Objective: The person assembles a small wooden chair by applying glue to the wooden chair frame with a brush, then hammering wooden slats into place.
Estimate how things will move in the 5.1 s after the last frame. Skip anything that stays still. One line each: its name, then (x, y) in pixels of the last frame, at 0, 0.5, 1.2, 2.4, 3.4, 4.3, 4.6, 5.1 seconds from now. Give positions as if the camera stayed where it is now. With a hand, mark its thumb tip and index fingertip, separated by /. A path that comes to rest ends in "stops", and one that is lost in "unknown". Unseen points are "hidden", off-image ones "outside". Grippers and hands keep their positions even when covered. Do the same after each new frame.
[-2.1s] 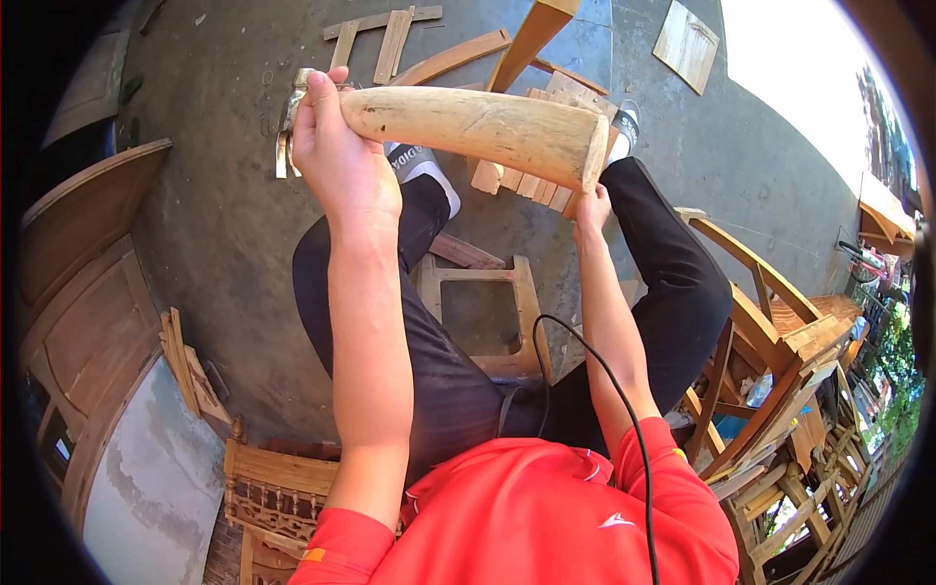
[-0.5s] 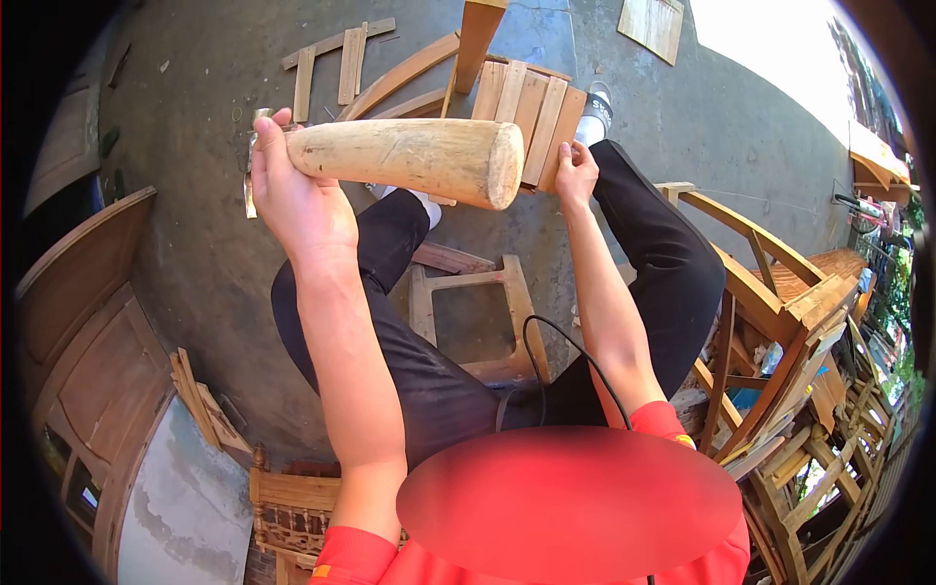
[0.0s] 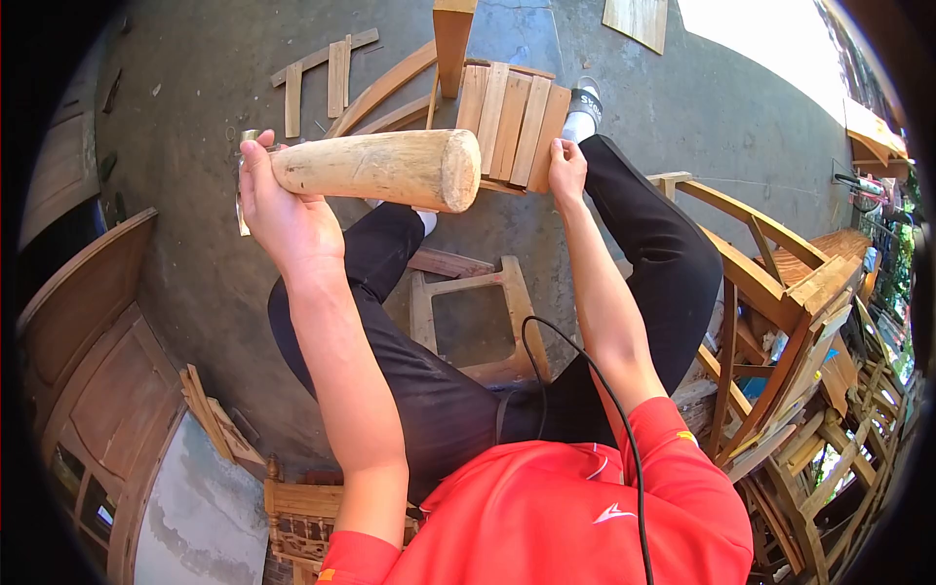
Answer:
claw hammer with wooden handle: (348, 167) (350, 163) (368, 192) (649, 184) (572, 151) (586, 156) (586, 155) (572, 152)
left hand: (246, 147)/(265, 134) (247, 145)/(266, 132) (314, 128)/(352, 120) (511, 163)/(519, 174) (511, 140)/(501, 144) (534, 161)/(525, 165) (530, 161)/(521, 164) (511, 147)/(502, 153)
right hand: (554, 139)/(554, 141) (569, 142)/(579, 142) (545, 281)/(550, 198) (619, 230)/(616, 210) (555, 168)/(552, 167) (569, 170)/(565, 170) (566, 169)/(563, 170) (555, 166)/(551, 166)

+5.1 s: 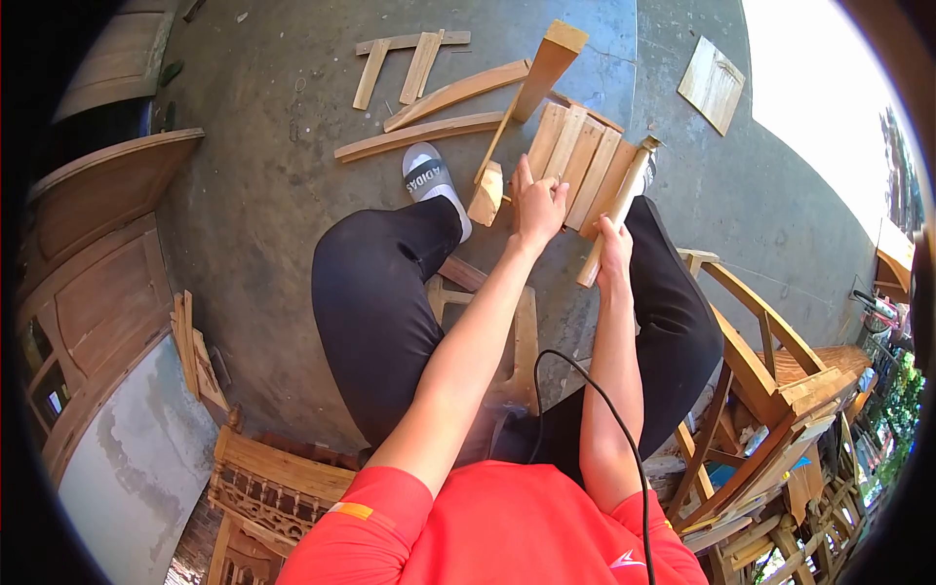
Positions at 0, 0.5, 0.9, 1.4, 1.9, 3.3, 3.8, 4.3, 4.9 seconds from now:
claw hammer with wooden handle: (620, 208) (613, 208) (612, 207) (618, 201) (639, 192) (620, 219) (584, 288) (589, 320) (674, 454)
small metal nail: hidden hidden hidden hidden (533, 192) (576, 235) (548, 282) (519, 327) (519, 277)
left hand: (567, 186)/(556, 189) (557, 181)/(546, 184) (549, 185)/(539, 181) (561, 197)/(554, 194) (539, 193)/(535, 188) (574, 226)/(573, 227) (548, 337)/(538, 330) (523, 334)/(515, 320) (531, 287)/(526, 280)
right hand: (601, 216)/(597, 215) (594, 217)/(590, 215) (591, 216)/(588, 218) (597, 221)/(601, 206) (603, 207)/(605, 203) (588, 229)/(589, 231) (551, 315)/(562, 314) (561, 328)/(562, 324) (653, 446)/(645, 442)

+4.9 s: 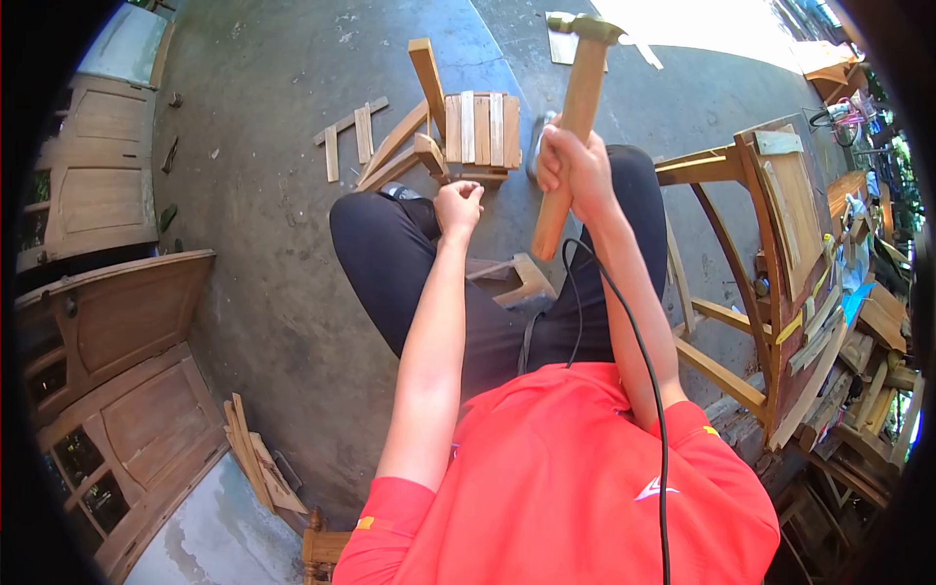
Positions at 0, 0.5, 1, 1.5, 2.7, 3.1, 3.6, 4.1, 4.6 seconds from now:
claw hammer with wooden handle: (575, 129) (549, 157) (564, 160) (560, 164) (529, 167) (517, 181) (514, 181) (511, 180) (527, 178)
small metal nail: (471, 186) (475, 158) (473, 158) (477, 155) (481, 157) (480, 155) (480, 157) (479, 157) hidden
left hand: (482, 186)/(478, 188) (481, 155)/(478, 156) (478, 155)/(475, 157) (482, 153)/(479, 153) (483, 157)/(482, 154) (482, 157)/(481, 155) (481, 158)/(480, 156) (480, 160)/(478, 158) (489, 164)/(468, 153)
right hand: (550, 128)/(550, 137) (533, 159)/(535, 164) (550, 161)/(552, 165) (546, 168)/(549, 172) (520, 170)/(531, 180) (513, 191)/(524, 200) (513, 193)/(521, 199) (511, 190)/(520, 197) (521, 188)/(530, 198)

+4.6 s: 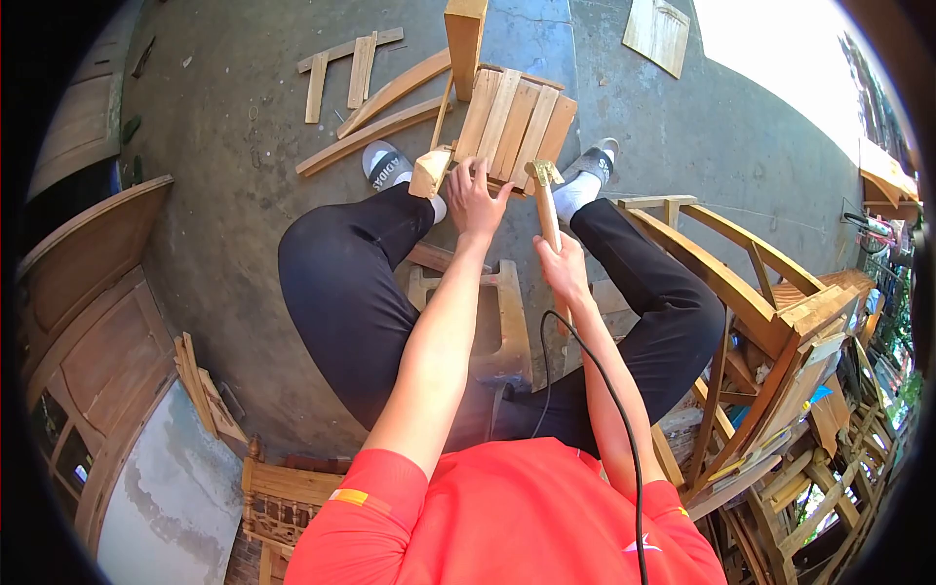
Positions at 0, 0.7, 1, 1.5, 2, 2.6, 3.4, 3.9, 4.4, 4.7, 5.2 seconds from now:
claw hammer with wooden handle: (550, 227) (541, 231) (543, 232) (541, 237) (549, 229) (600, 220) (570, 203) (600, 227) (581, 241) (539, 249) (525, 236)
left hand: (509, 186)/(486, 162) (520, 185)/(471, 148) (524, 185)/(471, 148) (528, 188)/(473, 147) (532, 186)/(471, 150) (558, 188)/(547, 154) (549, 167)/(540, 126) (561, 179)/(538, 126) (533, 156)/(533, 121) stops
right hand: (538, 240)/(544, 252) (531, 246)/(536, 253) (532, 247)/(538, 255) (531, 253)/(536, 257) (537, 243)/(543, 252) (582, 222)/(583, 238) (567, 221)/(583, 227) (585, 230)/(590, 248) (571, 254)/(572, 263) (536, 264)/(546, 267) (522, 248)/(538, 250)

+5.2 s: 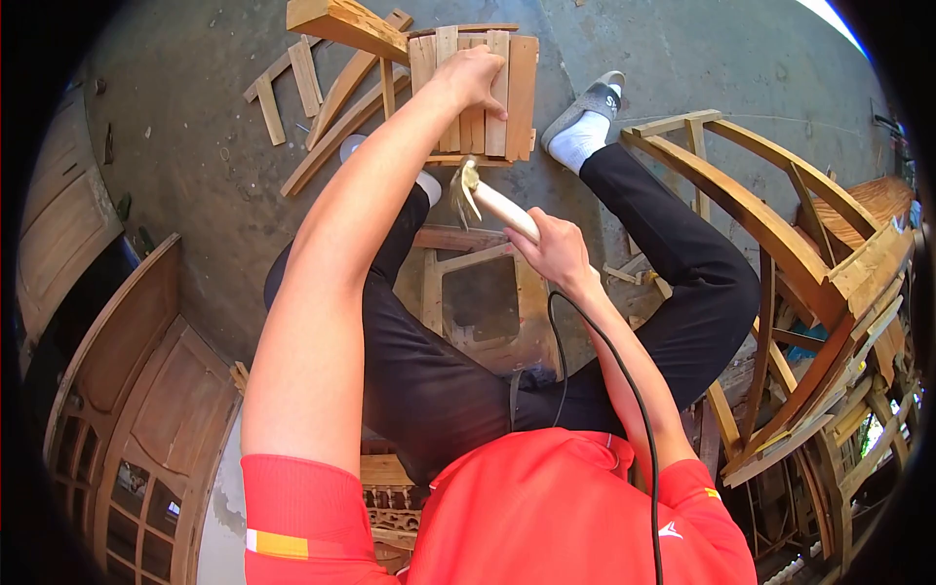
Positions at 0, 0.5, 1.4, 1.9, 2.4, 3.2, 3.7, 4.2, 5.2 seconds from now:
right hand: (511, 231)/(531, 227) (509, 227)/(529, 222) (520, 226)/(540, 222) (523, 224)/(541, 220) (522, 220)/(541, 214) (521, 224)/(542, 215) (518, 220)/(539, 213) (526, 219)/(549, 210) (522, 223)/(543, 216)

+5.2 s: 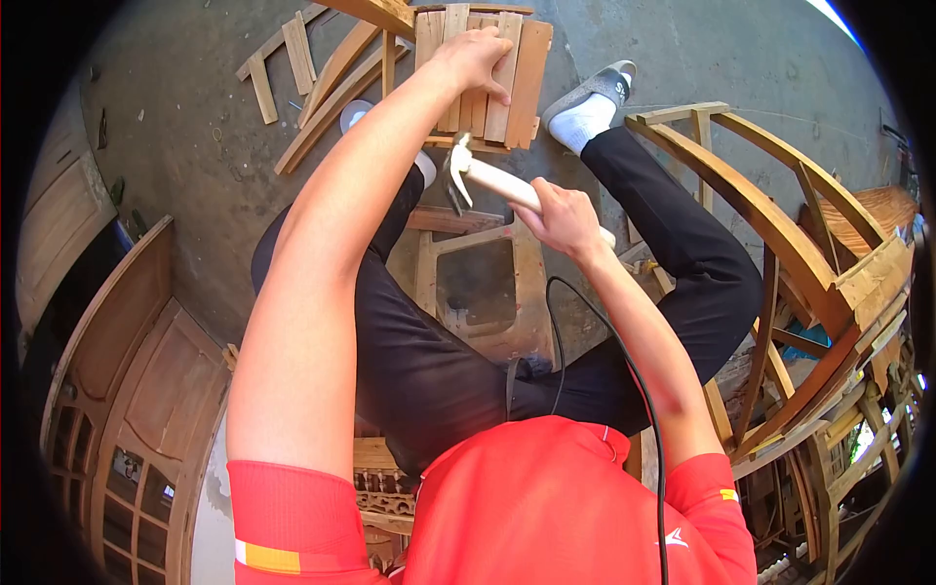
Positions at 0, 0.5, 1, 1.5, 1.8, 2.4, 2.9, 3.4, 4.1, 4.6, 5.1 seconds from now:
claw hammer with wooden handle: (518, 192) (519, 204) (526, 201) (514, 195) (532, 183) (518, 191) (513, 232) (530, 210) (508, 186) (588, 193) (666, 318)
left hand: (502, 96)/(489, 64) (503, 98)/(491, 65) (505, 97)/(492, 63) (504, 98)/(493, 64) (506, 95)/(494, 63) (505, 98)/(492, 65) (506, 97)/(493, 64) (505, 102)/(495, 68) (509, 97)/(496, 63) (493, 34)/(462, 44) (502, 171)/(497, 175)
right hand: (519, 207)/(542, 200) (518, 217)/(541, 205) (522, 213)/(546, 202) (512, 209)/(536, 203) (530, 200)/(555, 195) (515, 209)/(540, 204) (511, 246)/(514, 220) (495, 215)/(513, 200) (489, 194)/(510, 187) (563, 172)/(569, 175) (718, 264)/(705, 247)

